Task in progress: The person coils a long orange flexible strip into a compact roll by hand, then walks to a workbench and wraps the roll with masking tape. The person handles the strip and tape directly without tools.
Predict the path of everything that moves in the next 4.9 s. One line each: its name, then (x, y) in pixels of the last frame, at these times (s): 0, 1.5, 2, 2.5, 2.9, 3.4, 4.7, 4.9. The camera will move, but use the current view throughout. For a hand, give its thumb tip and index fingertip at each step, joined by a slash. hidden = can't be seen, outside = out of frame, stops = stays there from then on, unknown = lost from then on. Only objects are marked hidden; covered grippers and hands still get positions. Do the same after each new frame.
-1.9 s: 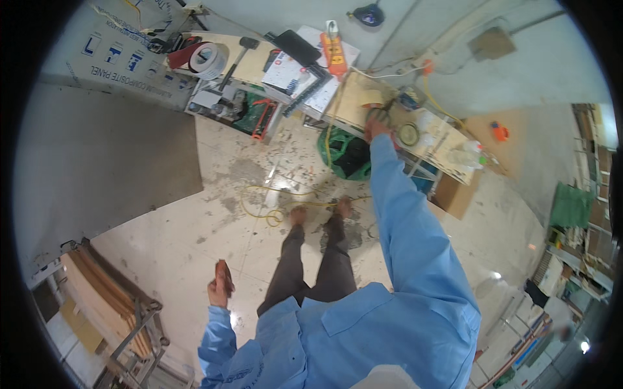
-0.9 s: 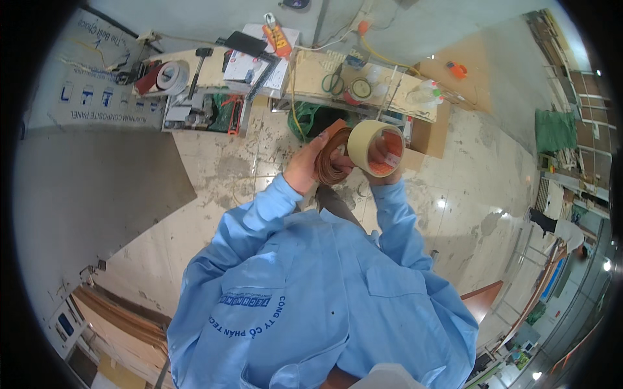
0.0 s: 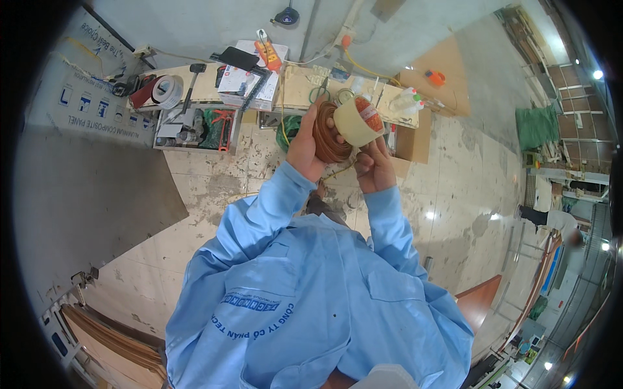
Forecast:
coiled orange-brown strip: (330, 133) (298, 112) (302, 107) (306, 163) (311, 207) (316, 203) (324, 207) (325, 205)
masking tape roll: (358, 121) (322, 140) (326, 142) (318, 197) (319, 235) (321, 234) (326, 241) (328, 239)
left hand: (312, 106)/(327, 99) (312, 128)/(309, 124) (316, 133)/(306, 129) (311, 181)/(308, 185) (311, 219)/(314, 228) (317, 216)/(318, 225) (332, 221)/(322, 229) (331, 221)/(321, 228)
right hand: (376, 139)/(371, 124) (341, 140)/(343, 132) (350, 142)/(350, 136) (347, 194)/(347, 191) (342, 229)/(342, 229) (347, 228)/(344, 225) (353, 240)/(352, 233) (355, 229)/(358, 222)

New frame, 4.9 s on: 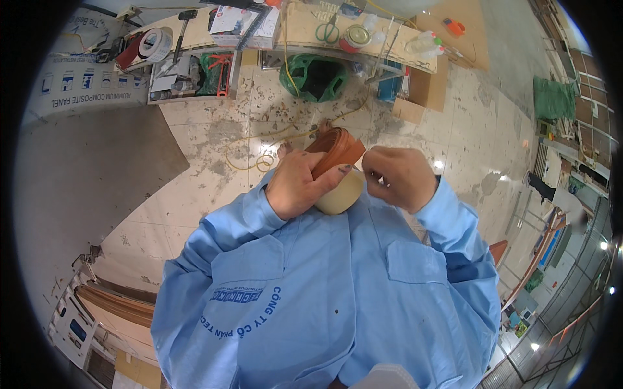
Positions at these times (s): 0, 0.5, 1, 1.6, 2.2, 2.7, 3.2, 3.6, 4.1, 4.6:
coiled orange-brown strip: (336, 151) (326, 145) (326, 147) (325, 118) (316, 105) (331, 110) (324, 111) (324, 109) (336, 127) (330, 112)
masking tape roll: (339, 192) (334, 180) (338, 183) (343, 190) (361, 140) (362, 137) (365, 137) (364, 135) (365, 167) (372, 154)
left hand: (344, 171)/(331, 177) (324, 165)/(324, 170) (313, 160)/(318, 175) (328, 134)/(317, 144) (328, 140)/(313, 117) (345, 138)/(339, 128) (338, 132)/(336, 125) (336, 132)/(334, 125) (346, 155)/(339, 146) (354, 164)/(330, 134)
right hand: (371, 180)/(375, 172) (364, 158)/(365, 156) (362, 168)/(352, 155) (352, 192)/(352, 180) (366, 140)/(362, 135) (361, 142)/(362, 133) (364, 141)/(367, 136) (363, 137)/(365, 132) (357, 148)/(355, 139) (356, 136)/(365, 126)

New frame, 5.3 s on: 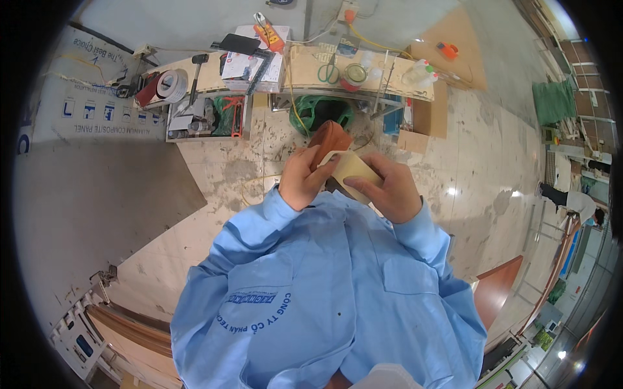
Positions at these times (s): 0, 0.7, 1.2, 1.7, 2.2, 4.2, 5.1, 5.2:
coiled orange-brown strip: (329, 143) (324, 144) (313, 126) (252, 129) (305, 127) (539, 187) (551, 218) (550, 222)
masking tape roll: (357, 176) (344, 152) (340, 143) (309, 66) (292, 56) hidden hidden hidden
torn piece of masking tape: hidden (325, 171) (331, 156) (261, 130) (313, 148) (541, 184) (552, 213) (551, 217)
left hand: (336, 162)/(330, 170) (329, 174)/(323, 159) (303, 151)/(309, 152) (242, 125)/(262, 138) (309, 148)/(309, 147) (545, 181)/(543, 177) (555, 213)/(552, 212) (553, 216)/(551, 217)
right hand: (354, 178)/(359, 162) (338, 161)/(343, 162) (332, 144)/(334, 142) (305, 77)/(306, 69) (300, 134)/(296, 125) (538, 189)/(542, 188) (547, 218)/(553, 217) (547, 224)/(553, 222)

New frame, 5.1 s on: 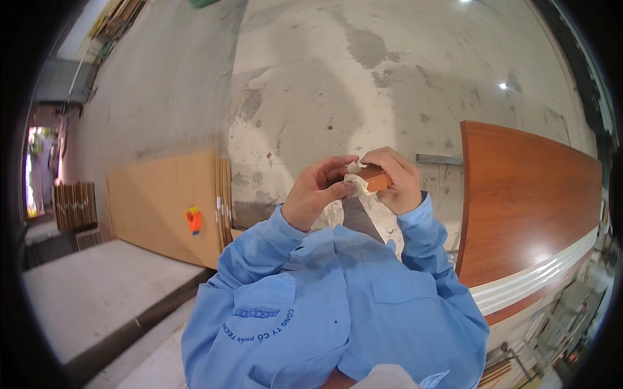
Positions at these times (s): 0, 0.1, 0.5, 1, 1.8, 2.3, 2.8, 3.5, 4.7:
coiled orange-brown strip: (371, 179) (387, 159) (423, 106) (405, 67) outside outside outside outside outside
torn piece of masking tape: (355, 179) (372, 164) (413, 105) (405, 60) outside outside outside outside outside
left hand: (352, 185)/(355, 162) (367, 165)/(372, 152) (401, 100)/(403, 92) outside outside outside outside outside unknown
right hand: (374, 179)/(370, 161) (393, 160)/(387, 141) (424, 105)/(422, 87) (404, 63)/(403, 61) (492, 7)/outside outside outside outside outside

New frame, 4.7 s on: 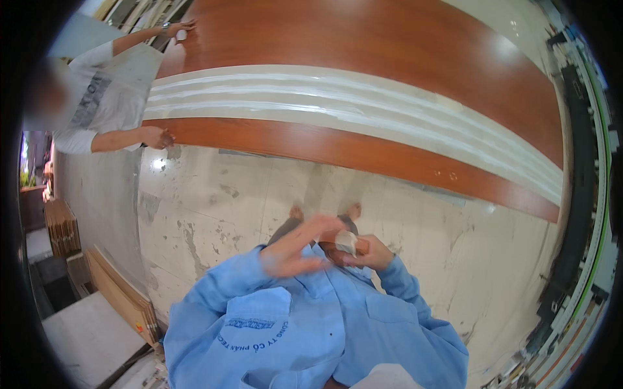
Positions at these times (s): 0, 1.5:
coiled orange-brown strip: (342, 248) (311, 138)
left hand: (324, 272)/(345, 245) (232, 388)/(243, 388)
right hand: (346, 262)/(341, 249) (305, 161)/(303, 140)

